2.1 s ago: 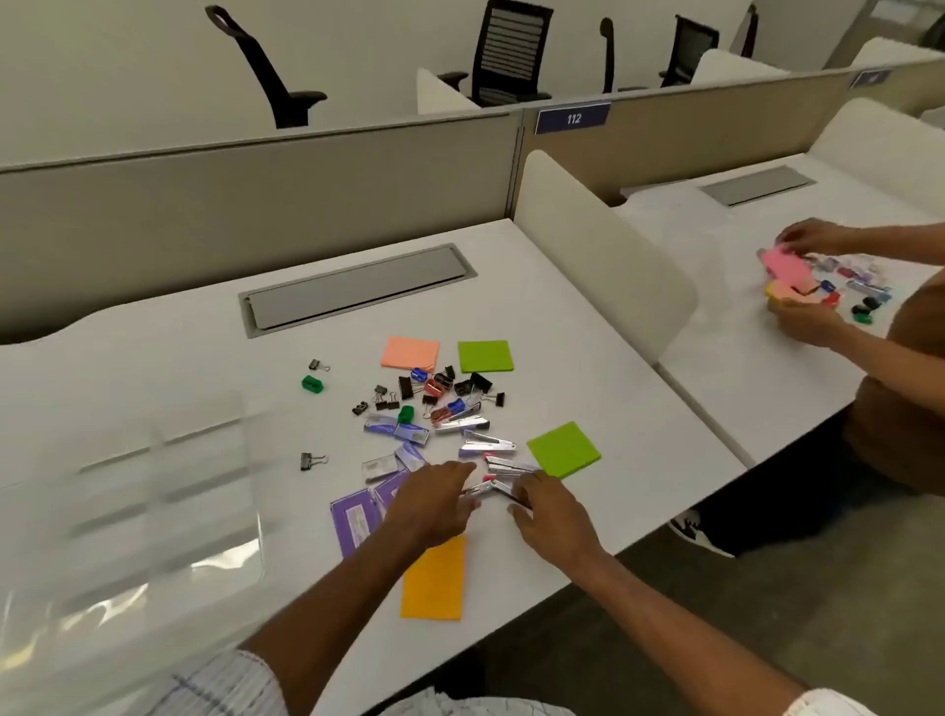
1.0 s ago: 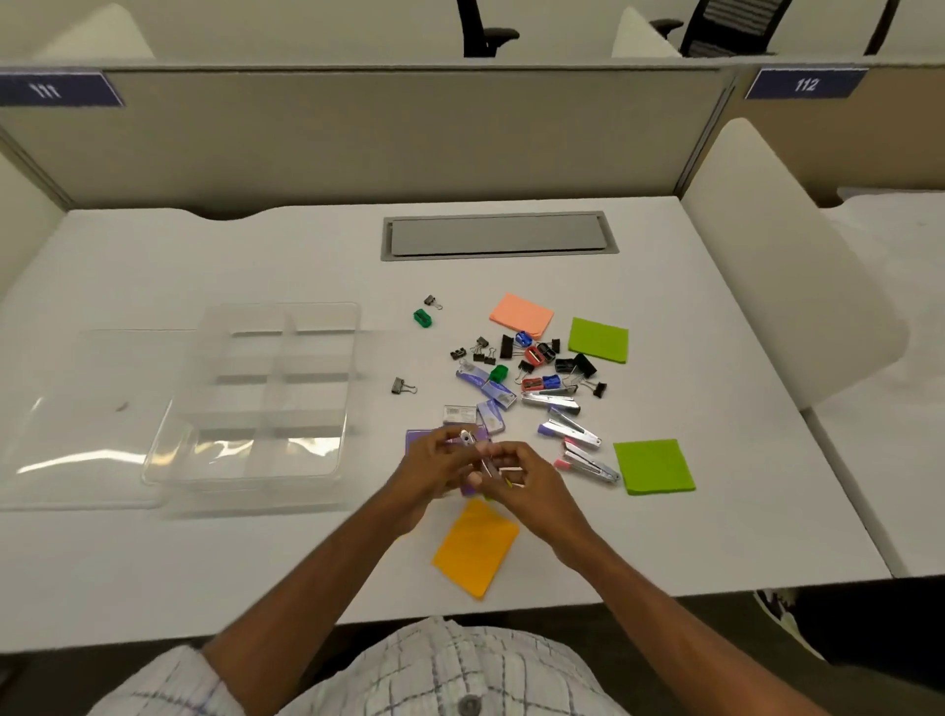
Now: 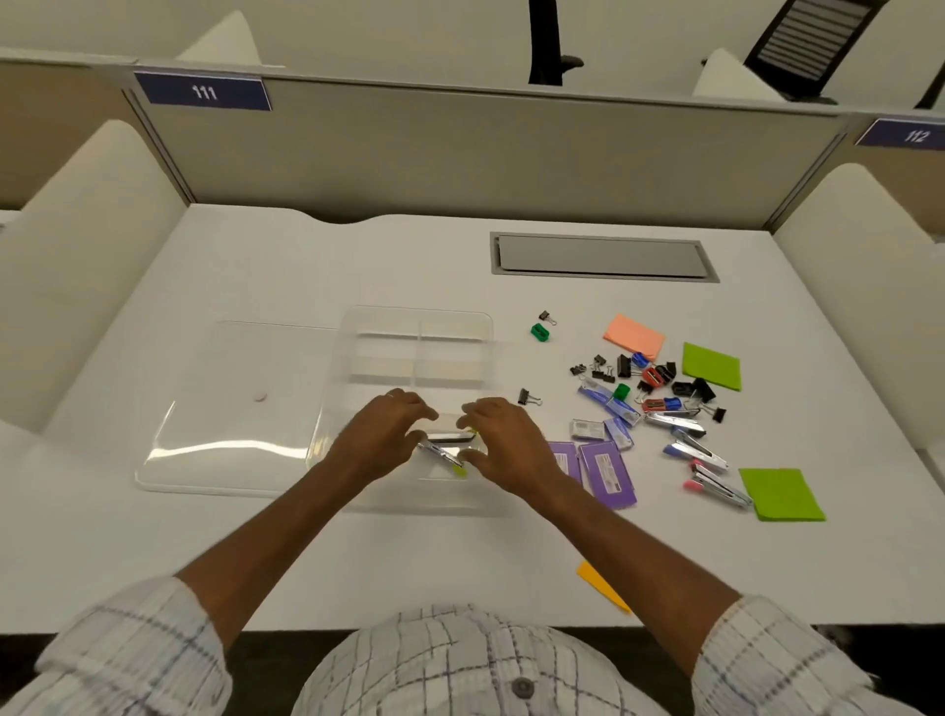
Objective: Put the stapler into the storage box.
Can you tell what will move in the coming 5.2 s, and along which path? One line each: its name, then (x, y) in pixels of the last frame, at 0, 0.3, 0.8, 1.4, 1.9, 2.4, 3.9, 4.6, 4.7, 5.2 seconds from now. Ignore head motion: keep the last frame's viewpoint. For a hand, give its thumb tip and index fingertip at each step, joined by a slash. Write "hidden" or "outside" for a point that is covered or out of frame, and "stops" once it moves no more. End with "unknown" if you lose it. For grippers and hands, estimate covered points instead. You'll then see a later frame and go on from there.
pink-tipped silver staplers: (718, 486) (718, 486) (718, 486) (695, 491) (737, 529) (687, 490) (463, 446) stops
blue-tipped silver stapler: (695, 452) (695, 452) (695, 452) (695, 452) (694, 466) (639, 440) (457, 452) (457, 455) (457, 457) (456, 449)
silver stapler: (675, 422) (675, 422) (675, 422) (675, 422) (675, 422) (675, 422) (675, 422) (669, 435) (673, 439) (617, 437)
left hand: (424, 435)/(435, 418) (458, 441)/(467, 429) (598, 452)/(606, 418) (690, 461)/(703, 431) (686, 466)/(703, 451) (638, 449)/(640, 428) (454, 454)/(461, 450) (457, 468)/(474, 443) (456, 472)/(475, 450) (455, 450)/(463, 435)
right hand: (465, 455)/(464, 427) (501, 445)/(501, 433) (639, 472)/(643, 451) (710, 515)/(713, 488) (762, 545)/(757, 513) (705, 503)/(698, 477) (578, 431)/(568, 421) (682, 458)/(685, 437) (681, 458)/(686, 437) (614, 448)/(616, 424)

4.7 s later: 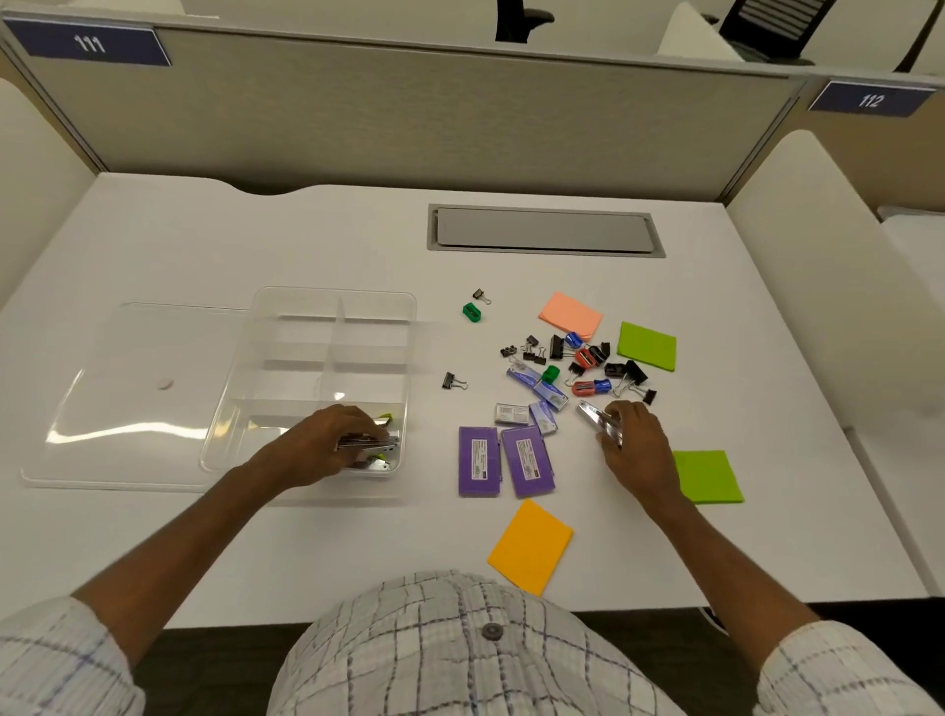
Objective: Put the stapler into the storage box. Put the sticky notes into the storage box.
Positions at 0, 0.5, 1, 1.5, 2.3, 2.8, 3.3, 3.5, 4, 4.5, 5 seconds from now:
silver stapler: (600, 421) (534, 422) (356, 444) (360, 460) stops
purple and grey stamp pad: (478, 461) (478, 461) (478, 461) (478, 461) (478, 483) (477, 457) (452, 418) (420, 391) (365, 369) (366, 379) (367, 389)
purple and grey stamp pad: (527, 461) (527, 461) (527, 461) (527, 461) (526, 462) (527, 456) (554, 457) (554, 457) (554, 457) (554, 457) (538, 460)
left hand: (365, 462)/(385, 439) (364, 439)/(375, 423) (327, 414)/(348, 405) (354, 436)/(372, 421) (480, 512)/(486, 449) (491, 437)/(486, 421) (432, 405)/(434, 375) (388, 385)/(381, 362) (340, 365)/(328, 350) (376, 377)/(380, 365) (503, 474)/(513, 452)
right hand: (604, 440)/(610, 419) (528, 434)/(533, 409) (372, 453)/(361, 428) (457, 454)/(451, 439) (524, 494)/(533, 451) (508, 487)/(522, 446) (470, 432)/(478, 421) (439, 397)/(455, 384) (399, 367)/(400, 353) (447, 399)/(451, 383) (527, 487)/(559, 450)

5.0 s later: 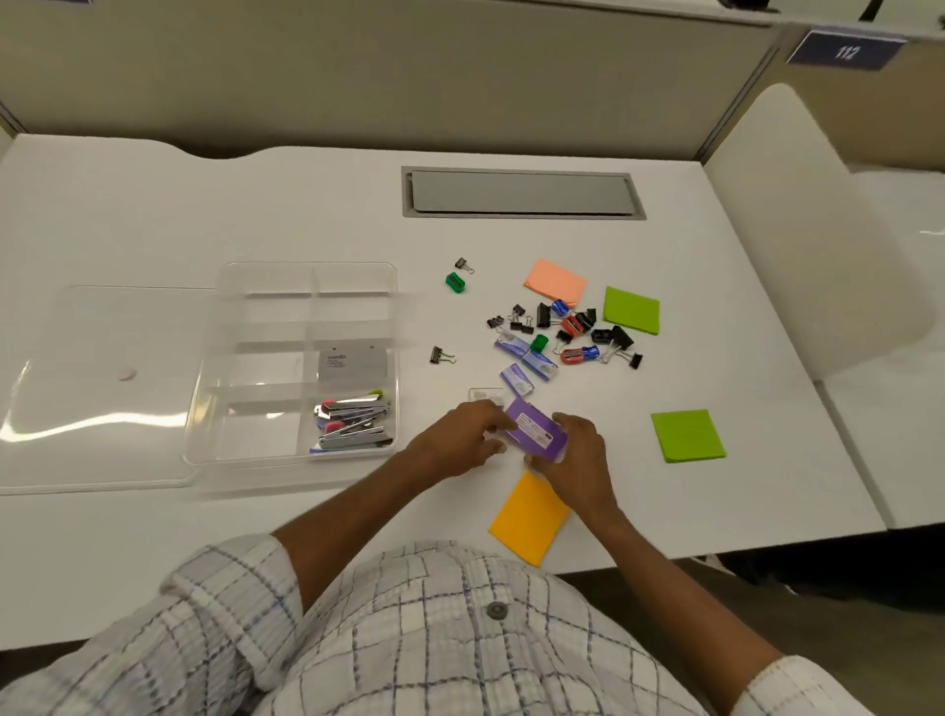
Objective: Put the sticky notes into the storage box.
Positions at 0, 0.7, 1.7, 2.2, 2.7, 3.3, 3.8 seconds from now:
purple and grey stamp pad: (533, 430) (522, 415) (358, 344) (362, 357) stops
orange sticky note pad: (530, 518) (530, 518) (530, 518) (530, 518) (528, 514) (543, 446) (526, 450)
left hand: (503, 446)/(512, 423) (515, 432)/(521, 400) (332, 343)/(314, 315) (350, 358)/(362, 345) (479, 435)/(487, 416) (501, 439)/(514, 464) (522, 435)/(517, 409)
right hand: (526, 457)/(555, 419) (544, 411)/(549, 396) (392, 350)/(398, 339) (460, 397)/(460, 390) (531, 526)/(547, 463) (557, 462)/(562, 454) (655, 452)/(668, 409)

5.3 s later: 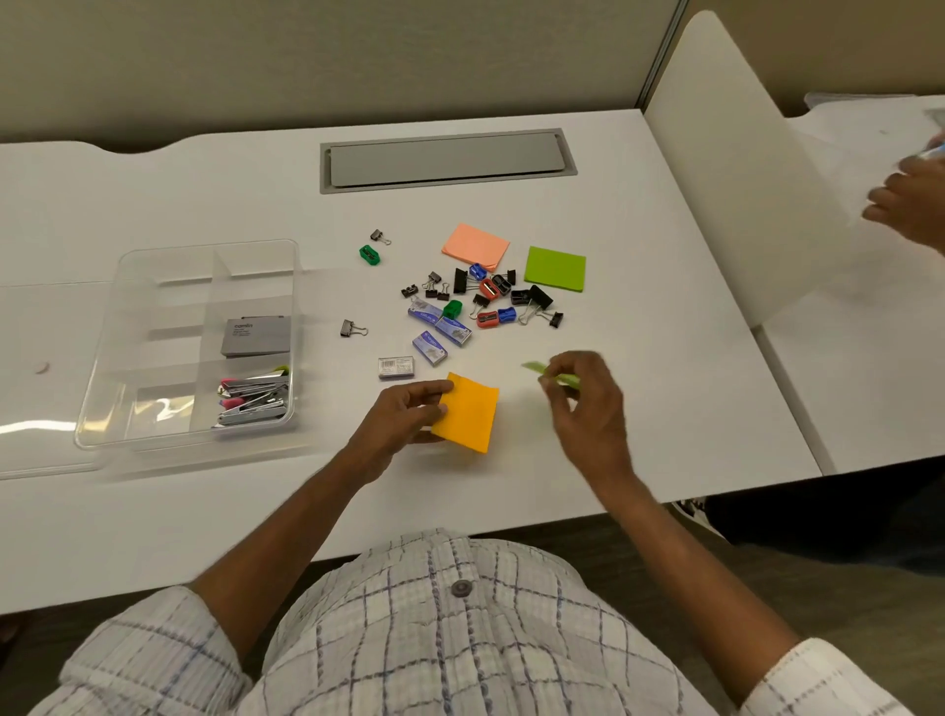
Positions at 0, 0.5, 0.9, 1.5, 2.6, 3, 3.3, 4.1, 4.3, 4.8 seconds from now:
orange sticky note pad: (465, 412) (471, 377) (472, 365) (448, 308) (427, 294) (407, 280) (377, 275) hidden hidden hidden
green sticky note pad: (555, 375) (483, 410) (475, 402) (462, 337) (436, 320) (420, 313) (383, 300) (236, 305) (226, 281) (242, 261)
green sticky note pad: (555, 267) (555, 267) (555, 267) (553, 269) (555, 268) (461, 298) (417, 308) (274, 303) (264, 282) (278, 266)
left hand: (446, 405)/(452, 386) (461, 398)/(460, 375) (458, 375)/(450, 352) (431, 337)/(428, 321) (406, 309)/(405, 295) (393, 308)/(391, 299) (366, 306)/(370, 300) (212, 309)/(208, 284) (200, 276)/(197, 248) (222, 266)/(221, 232)
right hand: (541, 386)/(547, 378) (458, 445)/(466, 421) (499, 386)/(505, 360) (570, 274)/(577, 263) (567, 262)/(576, 249) (464, 315)/(453, 298) (376, 334)/(380, 308) (270, 285)/(274, 271) (261, 277)/(269, 262) (272, 266)/(276, 256)

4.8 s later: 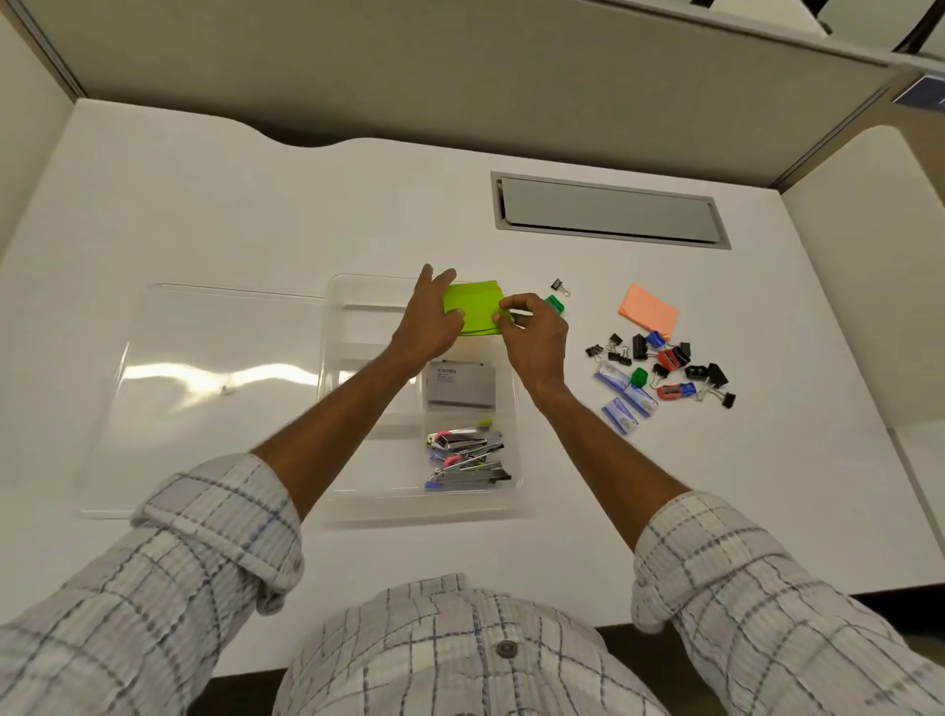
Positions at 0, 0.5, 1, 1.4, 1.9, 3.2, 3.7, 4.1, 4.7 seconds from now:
orange sticky note pad: hidden (494, 312) (485, 331) (495, 331) (507, 332) hidden hidden hidden hidden
green sticky note pad: (472, 310) (469, 324) (455, 327) hidden hidden hidden hidden hidden hidden
green sticky note pad: (472, 307) (470, 321) (455, 326) stops
peach sticky note pad: (648, 312) (648, 312) (648, 312) (648, 312) (645, 310) (586, 300) (486, 296) (474, 314) (465, 325)
left hand: (454, 312)/(447, 273) (472, 343)/(476, 329) (485, 346)/(465, 362) (537, 311)/(529, 317) (655, 330)/(645, 305) (613, 294)/(595, 280) (479, 293)/(463, 283) (451, 327)/(445, 316) (444, 320)/(444, 313)
right hand: (499, 319)/(503, 309) (535, 349)/(509, 337) (531, 358)/(507, 341) (641, 349)/(636, 340) (662, 324)/(681, 296) (655, 294)/(647, 277) (538, 318)/(537, 299) (518, 304)/(512, 287) (494, 321)/(492, 314)

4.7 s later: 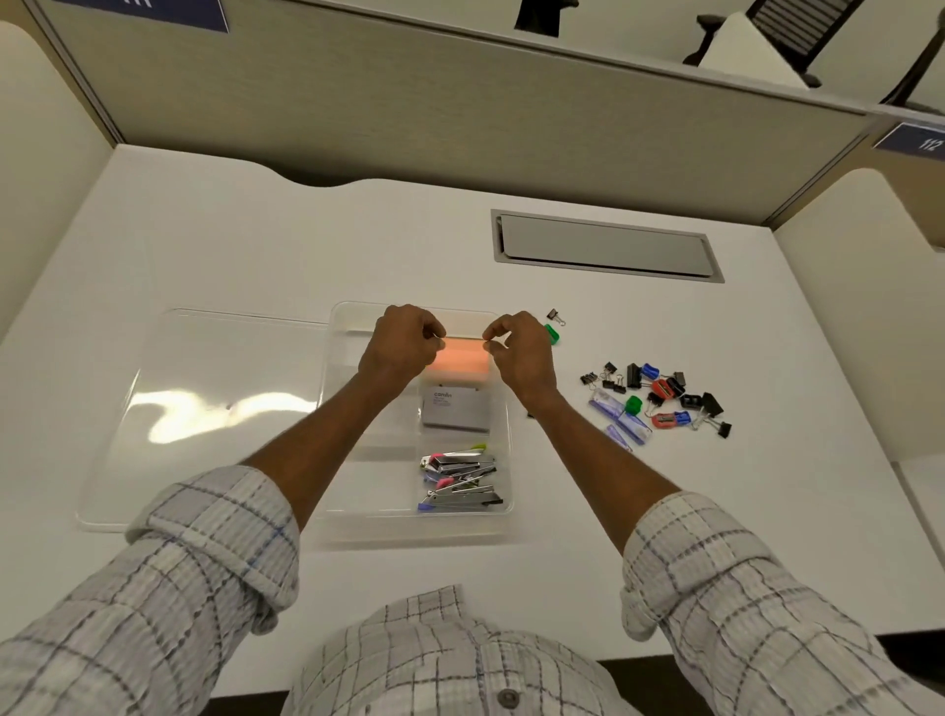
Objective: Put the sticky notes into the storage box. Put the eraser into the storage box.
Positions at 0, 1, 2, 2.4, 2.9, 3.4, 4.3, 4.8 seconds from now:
blue and white eraser: hidden (592, 461) (599, 435) (544, 412) (407, 348) (382, 352) (377, 351) (397, 351)
blue and white eraser: (619, 437) (613, 454) (600, 429) (551, 410) (432, 347) (408, 346) stops
left hand: (441, 345)/(441, 338) (592, 478)/(595, 453) (600, 443)/(595, 414) (545, 422)/(535, 394) (404, 358)/(399, 328) (362, 344)/(372, 317) (381, 353)/(373, 344) (397, 330)/(401, 328)
right hand: (490, 346)/(488, 339) (614, 469)/(611, 447) (613, 441)/(612, 421) (559, 418)/(560, 395) (444, 347)/(439, 330) (429, 322)/(417, 320) (619, 408)/(619, 393) (627, 447)/(634, 424)

